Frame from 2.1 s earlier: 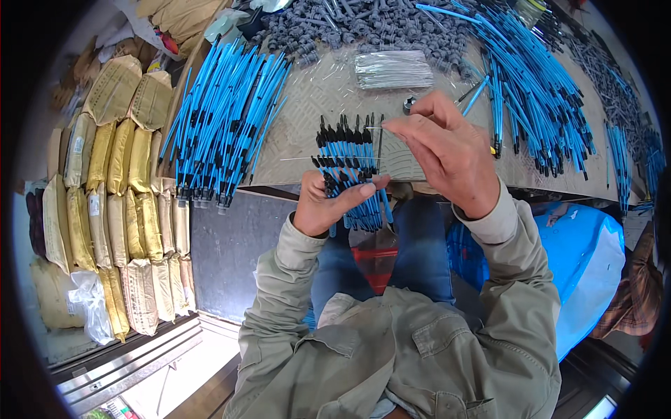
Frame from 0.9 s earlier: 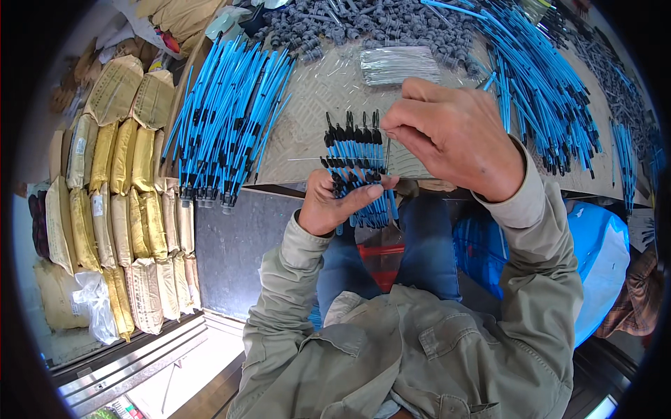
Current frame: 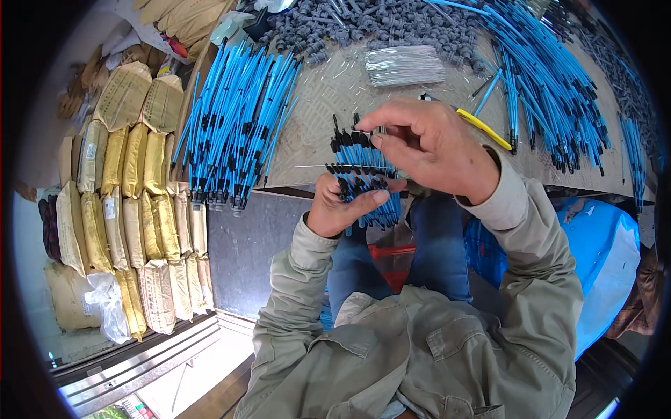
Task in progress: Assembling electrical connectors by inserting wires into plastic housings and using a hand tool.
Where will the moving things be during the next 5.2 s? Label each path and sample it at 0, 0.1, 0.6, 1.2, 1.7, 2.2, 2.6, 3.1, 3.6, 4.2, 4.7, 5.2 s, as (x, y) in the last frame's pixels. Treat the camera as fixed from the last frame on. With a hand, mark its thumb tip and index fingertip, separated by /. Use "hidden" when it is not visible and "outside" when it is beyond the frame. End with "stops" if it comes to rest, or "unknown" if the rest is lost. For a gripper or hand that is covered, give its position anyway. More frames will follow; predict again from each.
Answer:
bundle of blue and black ribs: (365, 176) (366, 176) (366, 178) (365, 179) (365, 180) (363, 183) (356, 188) (355, 193) (354, 197) (360, 178) (372, 177) (367, 194)
thin metal wire: (366, 132) (367, 132) (361, 136) (353, 136) (346, 137) (343, 141) (343, 158) (342, 162) (339, 162) (343, 150) (373, 162) (372, 200)
right hand: (383, 142)/(369, 129) (384, 143)/(369, 131) (371, 148)/(366, 134) (366, 147)/(357, 133) (365, 144)/(359, 134) (355, 148)/(348, 136) (357, 166)/(338, 156) (356, 174)/(339, 161) (346, 177)/(347, 163) (409, 151)/(415, 144) (381, 178)/(352, 146) (381, 194)/(354, 160)

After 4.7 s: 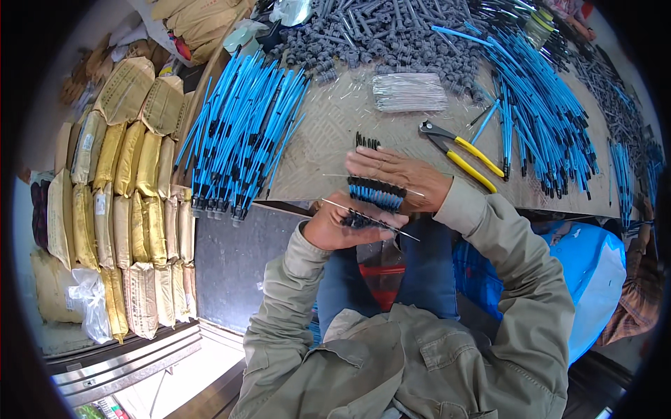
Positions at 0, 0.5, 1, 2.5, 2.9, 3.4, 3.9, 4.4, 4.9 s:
bundle of blue and black ribs: (372, 196) (366, 212) (369, 217) (377, 218) (379, 222) (375, 226) (380, 225) stops
thin metal wire: (374, 181) (371, 217) (372, 215) (380, 237) (383, 241) (375, 248) (382, 245) (395, 240) (393, 231)
thin metal wire: hidden hidden hidden (403, 80) (394, 139) (391, 143) (385, 140) (373, 140) (374, 139)
left hand: (384, 236)/(397, 221) (378, 241)/(392, 229) (376, 261)/(390, 225) (361, 202)/(392, 178) (357, 203)/(392, 179) (355, 204)/(392, 179) (352, 209)/(392, 178) (352, 213)/(394, 177) (365, 224)/(398, 180)
right hand: (379, 197)/(355, 164) (379, 212)/(355, 178) (376, 191)/(359, 168) (408, 78)/(409, 77) (411, 132)/(404, 128) (410, 147)/(402, 143) (407, 142)/(401, 140) (409, 140)/(406, 133) (401, 157)/(403, 151)

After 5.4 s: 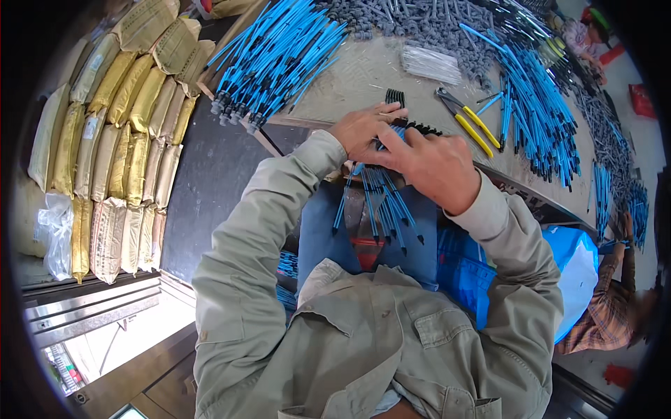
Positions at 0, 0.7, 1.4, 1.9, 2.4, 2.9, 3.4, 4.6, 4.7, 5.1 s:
bundle of blue and black ribs: (383, 178) (390, 157) (394, 153) (449, 212) (430, 230) (436, 220) (439, 214) (439, 229) stops
thin metal wire: hidden hidden hidden hidden hidden hidden (451, 183) (451, 204) (452, 206) (450, 199)
thin metal wire: hidden hidden hidden hidden hidden hidden (460, 181) (454, 197) (454, 199) (455, 191)
gray plastic cylindrical housing: hidden hidden hidden hidden hidden hidden hidden (477, 53) (477, 53) (415, 168)
left hand: (391, 167)/(407, 126) (401, 159)/(407, 122) (402, 148)/(398, 122) (449, 234)/(452, 215) (419, 186)/(421, 175) (424, 176)/(423, 178) (430, 167)/(429, 173) (479, 74)/(478, 73) (478, 72)/(477, 71) (408, 169)/(411, 163)
right hand: (390, 158)/(395, 140) (419, 113)/(417, 104) (394, 129)/(385, 107) (465, 181)/(452, 162) (425, 209)/(417, 197) (429, 206)/(425, 194) (431, 205)/(428, 190) (436, 219)/(426, 215) (435, 221)/(425, 217) (437, 215)/(425, 202)

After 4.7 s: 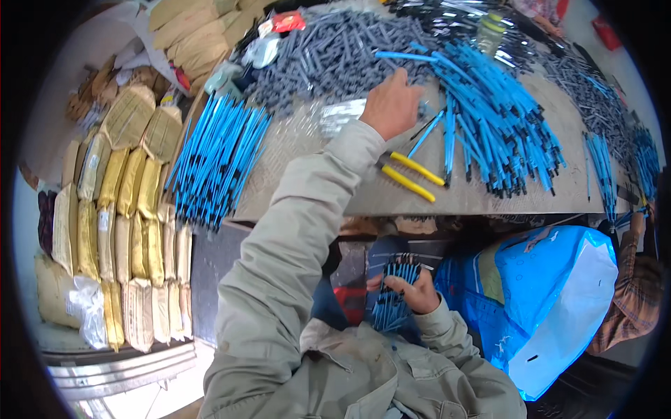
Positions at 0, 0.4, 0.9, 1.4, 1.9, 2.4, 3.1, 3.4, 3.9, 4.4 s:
bundle of blue and black ribs: (396, 290) (393, 292) (382, 300) (378, 298) (380, 294) (383, 294) (380, 297) (374, 298) stops
thin metal wire: (407, 262) (399, 258) (387, 266) (382, 266) (387, 264) (394, 264) (390, 269) hidden hidden hidden
thin metal wire: (409, 253) (404, 248) (395, 257) (389, 257) (393, 255) (399, 257) (394, 262) (385, 263) (380, 265) (371, 274)
gray plastic cylindrical housing: (403, 80) (352, 237) (354, 257) (359, 254) (360, 254) (364, 255) (360, 259) (355, 258) (353, 264) (358, 270)
left hand: (411, 101)/(409, 100) (343, 241)/(350, 232) (338, 253)/(355, 239) (341, 254)/(355, 239) (360, 271)/(353, 240) (362, 273)/(359, 244) (364, 273)/(358, 249) (353, 269)/(354, 249) (349, 275)/(353, 254) (360, 284)/(357, 258)
right hand: (389, 282)/(379, 278) (385, 278)/(375, 265) (372, 285)/(363, 271) (368, 285)/(359, 271) (370, 281)/(368, 271) (370, 283)/(369, 272) (369, 287)/(367, 268) (362, 288)/(361, 263) (373, 279)/(370, 258) (400, 271)/(398, 249)

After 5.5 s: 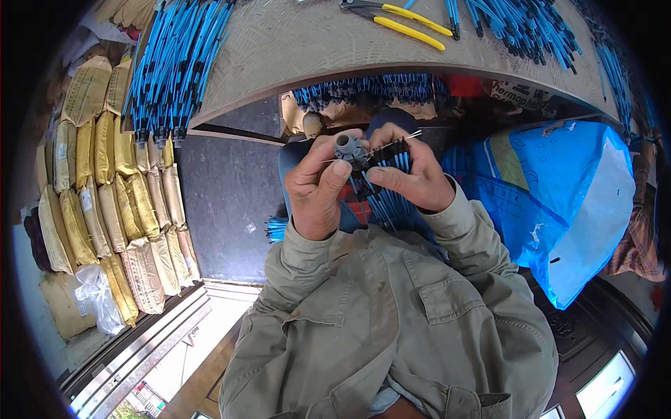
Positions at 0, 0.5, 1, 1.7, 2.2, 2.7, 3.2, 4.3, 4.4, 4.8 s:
bundle of blue and black ribs: (386, 186) (383, 191) (377, 193) (382, 194) (381, 195) (384, 205) (389, 178) (381, 159) (385, 161) (387, 163)
thin metal wire: (382, 147) (376, 148) (379, 154) (374, 154) (376, 157) (379, 166) (402, 156) (373, 131) (378, 134) (379, 136)
gray plastic cylindrical housing: (350, 149) (346, 156) (350, 163) (350, 168) (350, 170) (356, 184) (378, 147) (351, 128) (353, 129) (356, 133)
left hand: (346, 166)/(348, 134) (329, 168)/(343, 138) (336, 178)/(349, 150) (329, 177)/(353, 151) (331, 180)/(355, 159) (335, 195)/(367, 174) (383, 177)/(381, 134) (358, 145)/(347, 117) (358, 146)/(348, 118) (364, 150)/(356, 123)
right hand: (369, 177)/(373, 155) (365, 182)/(367, 164) (371, 177)/(374, 161) (374, 175)/(366, 164) (372, 184)/(369, 168) (375, 199)/(379, 188) (375, 174)/(402, 166) (378, 153)/(370, 145) (383, 147)/(377, 133) (383, 154)/(382, 132)

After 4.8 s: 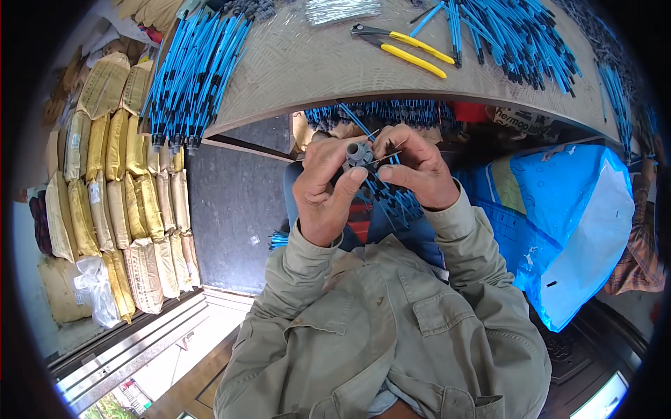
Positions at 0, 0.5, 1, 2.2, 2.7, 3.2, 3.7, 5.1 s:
bundle of blue and black ribs: (386, 184) (366, 183) (376, 190) (393, 179) (386, 187) (393, 182) (386, 175) (369, 167)
thin metal wire: (380, 159) (369, 164) (366, 164) (398, 145) (396, 141) (395, 140) (387, 141) (369, 138)
gray plastic cylindrical housing: (359, 156) (345, 162) (343, 163) (374, 148) (374, 144) (373, 142) (365, 143) (337, 145)
left hand: (365, 172)/(359, 147) (356, 174)/(348, 151) (349, 174)/(348, 152) (385, 158)/(373, 138) (387, 154)/(371, 135) (388, 152)/(372, 133) (380, 153)/(366, 136) (338, 150)/(339, 133)
right hand: (382, 176)/(382, 155) (371, 184)/(378, 162) (372, 178)/(366, 163) (416, 157)/(408, 148) (413, 155)/(412, 149) (412, 153)/(412, 152) (404, 155)/(402, 151) (375, 174)/(379, 146)

